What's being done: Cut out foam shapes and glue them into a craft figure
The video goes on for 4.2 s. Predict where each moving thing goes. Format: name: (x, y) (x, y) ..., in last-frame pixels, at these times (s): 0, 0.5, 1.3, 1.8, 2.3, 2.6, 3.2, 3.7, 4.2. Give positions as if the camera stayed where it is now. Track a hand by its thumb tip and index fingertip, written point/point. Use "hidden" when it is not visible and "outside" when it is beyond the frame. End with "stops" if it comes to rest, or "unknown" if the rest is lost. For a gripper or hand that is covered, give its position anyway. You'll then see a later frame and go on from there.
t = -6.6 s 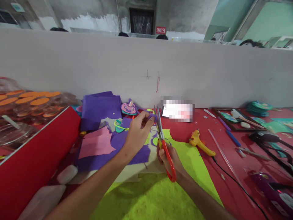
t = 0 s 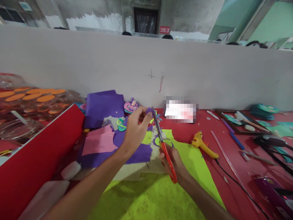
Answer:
small purple and lime foam piece: (150, 112) (150, 112) (155, 115) (155, 115) (154, 115) (152, 114) (153, 113) (151, 113) (150, 112)
left hand: (151, 113)/(148, 120) (150, 110)/(147, 119) (155, 115)/(152, 122) (155, 116)/(153, 123) (154, 115)/(152, 120) (153, 114)/(151, 119) (154, 116)/(149, 124) (152, 114)/(150, 121) (150, 112)/(148, 119)

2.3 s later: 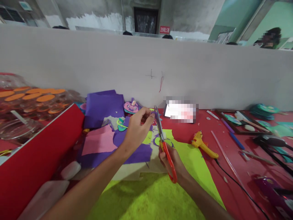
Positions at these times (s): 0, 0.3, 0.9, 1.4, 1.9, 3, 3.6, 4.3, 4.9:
right hand: (160, 147)/(162, 155) (160, 147)/(162, 157) (158, 148)/(162, 156) (161, 141)/(162, 155) (161, 142)/(161, 154) (164, 151)/(160, 156) (158, 149)/(162, 155) stops

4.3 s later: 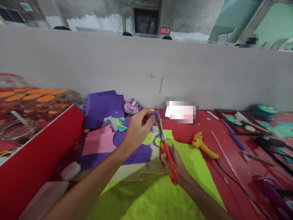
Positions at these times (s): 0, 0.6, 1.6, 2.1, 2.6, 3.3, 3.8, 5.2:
left hand: (154, 116)/(153, 121) (152, 113)/(150, 117) (156, 115)/(154, 121) (158, 116)/(155, 123) (156, 116)/(154, 122) (154, 115)/(153, 120) (153, 114)/(152, 119) (150, 112)/(149, 117)
right hand: (159, 149)/(163, 155) (157, 150)/(161, 156) (164, 152)/(160, 155) (163, 150)/(161, 155) (161, 148)/(162, 155) (164, 141)/(164, 155) (162, 141)/(164, 155) (156, 151)/(163, 156)

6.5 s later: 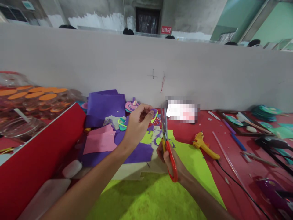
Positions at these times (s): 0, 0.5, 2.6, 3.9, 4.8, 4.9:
left hand: (154, 112)/(153, 113) (158, 114)/(156, 119) (158, 115)/(156, 120) (158, 117)/(157, 121) (155, 115)/(156, 118) (155, 114)/(155, 118)

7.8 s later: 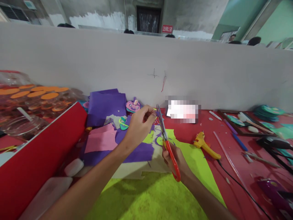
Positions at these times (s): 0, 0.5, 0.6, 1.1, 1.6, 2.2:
red-handled scissors: (167, 141) (166, 141) (167, 141) (166, 141) (167, 140) (178, 136)
small purple and lime foam piece: (156, 113) (154, 114) (155, 114) (157, 112) (158, 114) (158, 123)
left hand: (154, 114)/(155, 119) (155, 113)/(153, 116) (156, 113)/(153, 116) (157, 114)/(156, 118) (158, 117)/(160, 113) (159, 125)/(163, 124)
right hand: (159, 150)/(165, 154) (161, 149)/(164, 153) (161, 148)/(164, 153) (164, 149)/(161, 153) (166, 148)/(162, 153) (177, 142)/(168, 147)

